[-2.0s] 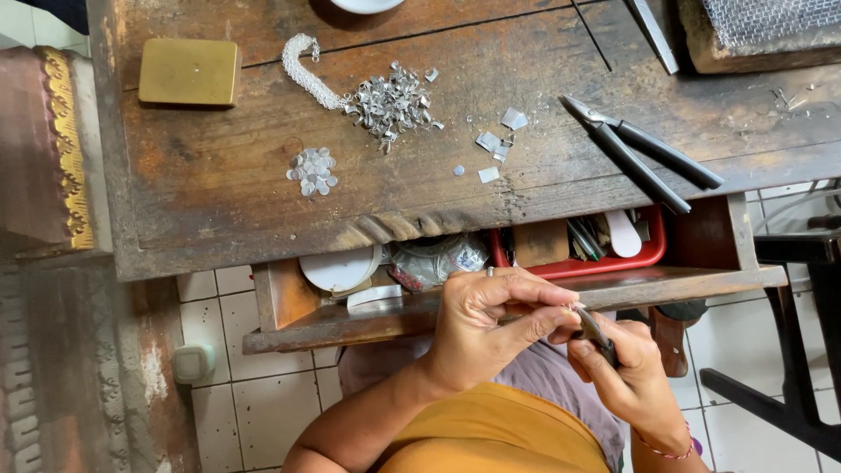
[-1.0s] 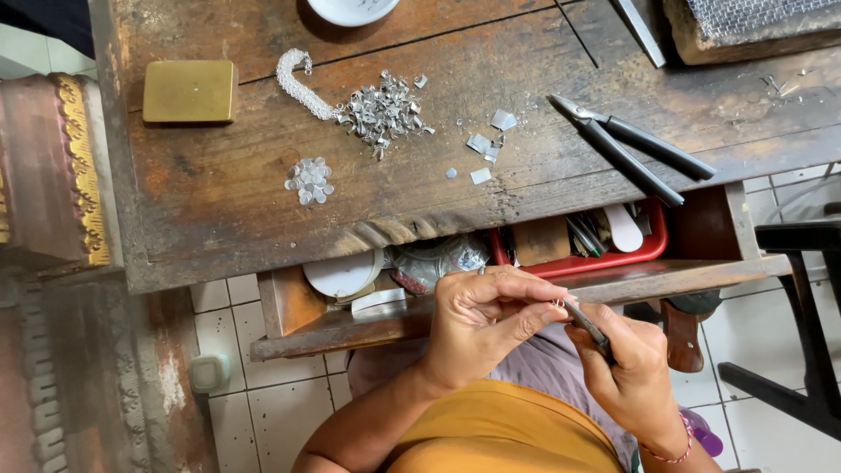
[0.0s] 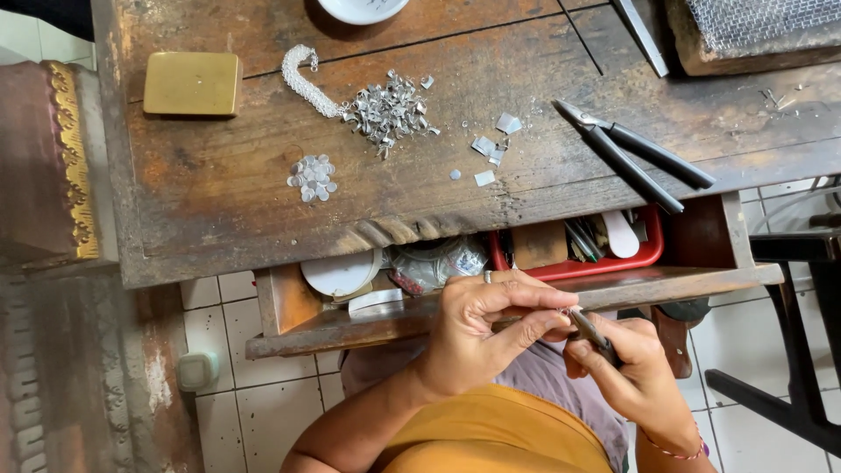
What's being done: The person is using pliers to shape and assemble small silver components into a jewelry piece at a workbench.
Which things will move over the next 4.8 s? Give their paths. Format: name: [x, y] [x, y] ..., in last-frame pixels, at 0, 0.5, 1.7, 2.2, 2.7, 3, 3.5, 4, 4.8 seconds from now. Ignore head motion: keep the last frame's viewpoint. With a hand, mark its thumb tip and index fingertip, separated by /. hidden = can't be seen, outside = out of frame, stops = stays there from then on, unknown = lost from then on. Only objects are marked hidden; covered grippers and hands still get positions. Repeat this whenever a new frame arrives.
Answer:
small dark-handled pliers: [597, 339] [585, 340] [584, 310] [589, 321] [598, 333] [595, 340] [597, 341] [597, 342] [589, 330]
small silver jewelry piece: [573, 310] [564, 309] [555, 282] [555, 289] [576, 307] [569, 316] [573, 315] [571, 314] [555, 298]
left hand: [562, 322]/[571, 301] [557, 318]/[565, 298] [544, 279]/[562, 280] [548, 287]/[564, 289] [572, 320]/[574, 300] [561, 326]/[572, 304] [567, 326]/[574, 303] [567, 323]/[573, 303] [551, 307]/[552, 291]
right hand: [571, 340]/[571, 359] [563, 341]/[546, 343] [601, 312]/[576, 279] [589, 321]/[574, 295] [575, 333]/[570, 335] [570, 351]/[557, 363] [575, 355]/[564, 369] [578, 357]/[563, 373] [570, 337]/[553, 321]

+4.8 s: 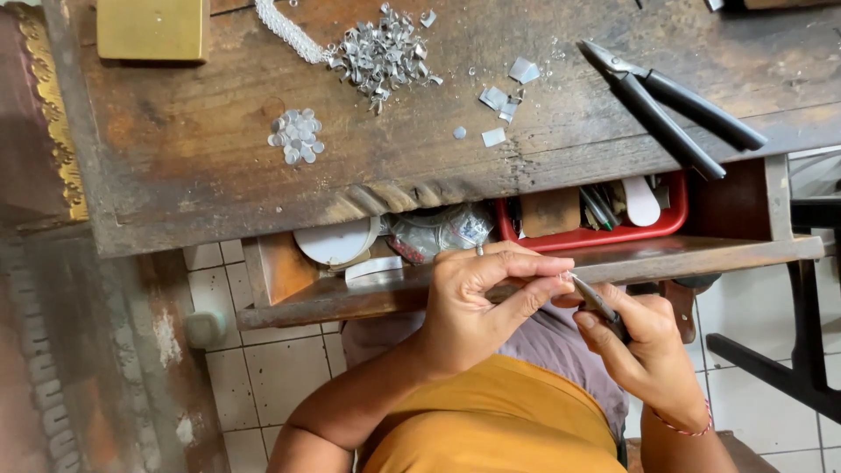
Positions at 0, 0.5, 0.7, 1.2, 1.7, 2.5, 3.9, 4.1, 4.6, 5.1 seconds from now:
small silver jewelry piece: [568, 276] [562, 280] [564, 289] [565, 295] [567, 284] [574, 309] [571, 284] [576, 277] [570, 281] [568, 282]
left hand: [563, 286]/[566, 269] [556, 293]/[562, 273] [557, 301]/[564, 281] [557, 307]/[564, 290] [558, 296]/[563, 279] [569, 324]/[576, 298] [566, 299]/[570, 277] stops
right hand: [579, 312]/[562, 295] [573, 315]/[564, 312] [571, 322]/[563, 327] [569, 321]/[567, 323] [570, 316]/[561, 308] [648, 309]/[604, 281] [642, 300]/[600, 268] [649, 299]/[610, 260] [639, 306]/[599, 265] [651, 314]/[594, 269]

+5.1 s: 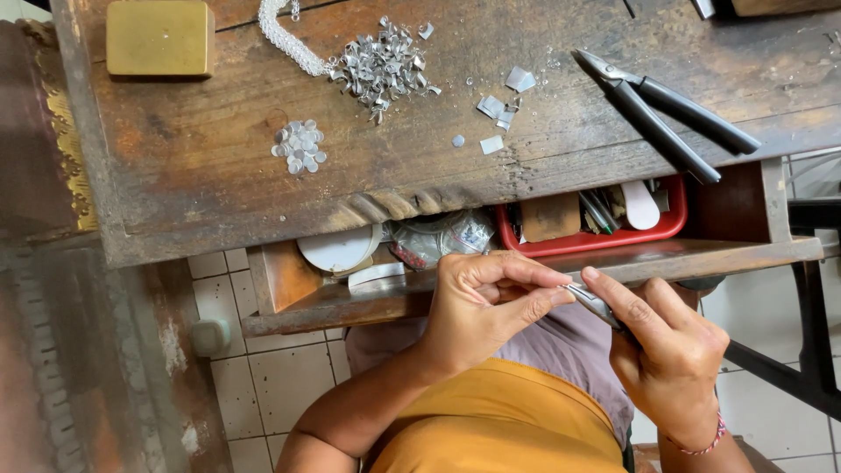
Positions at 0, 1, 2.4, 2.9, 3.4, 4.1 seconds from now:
left hand: [567, 300]/[563, 283] [563, 308]/[567, 286] [564, 312]/[552, 289] [566, 318]/[572, 283] [567, 315]/[568, 298] [567, 304]/[565, 266]
right hand: [651, 317]/[593, 273] [609, 320]/[579, 282] [578, 322]/[559, 286] [575, 332]/[559, 326] [577, 335]/[558, 324] [613, 317]/[582, 281]

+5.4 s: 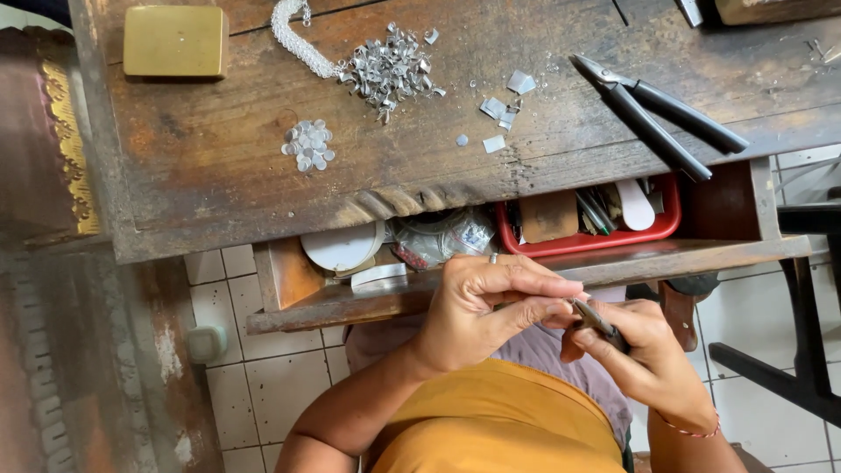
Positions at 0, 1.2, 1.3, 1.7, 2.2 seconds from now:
small silver jewelry piece: [573, 301] [585, 301] [588, 302] [590, 301] [578, 278]
left hand: [559, 308]/[572, 292] [572, 309]/[583, 294] [575, 311]/[585, 295] [577, 310]/[589, 292] [578, 297]/[576, 276]
right hand: [575, 332]/[563, 335] [585, 336]/[556, 337] [586, 335]/[559, 340] [586, 334]/[558, 338] [605, 298]/[589, 282]

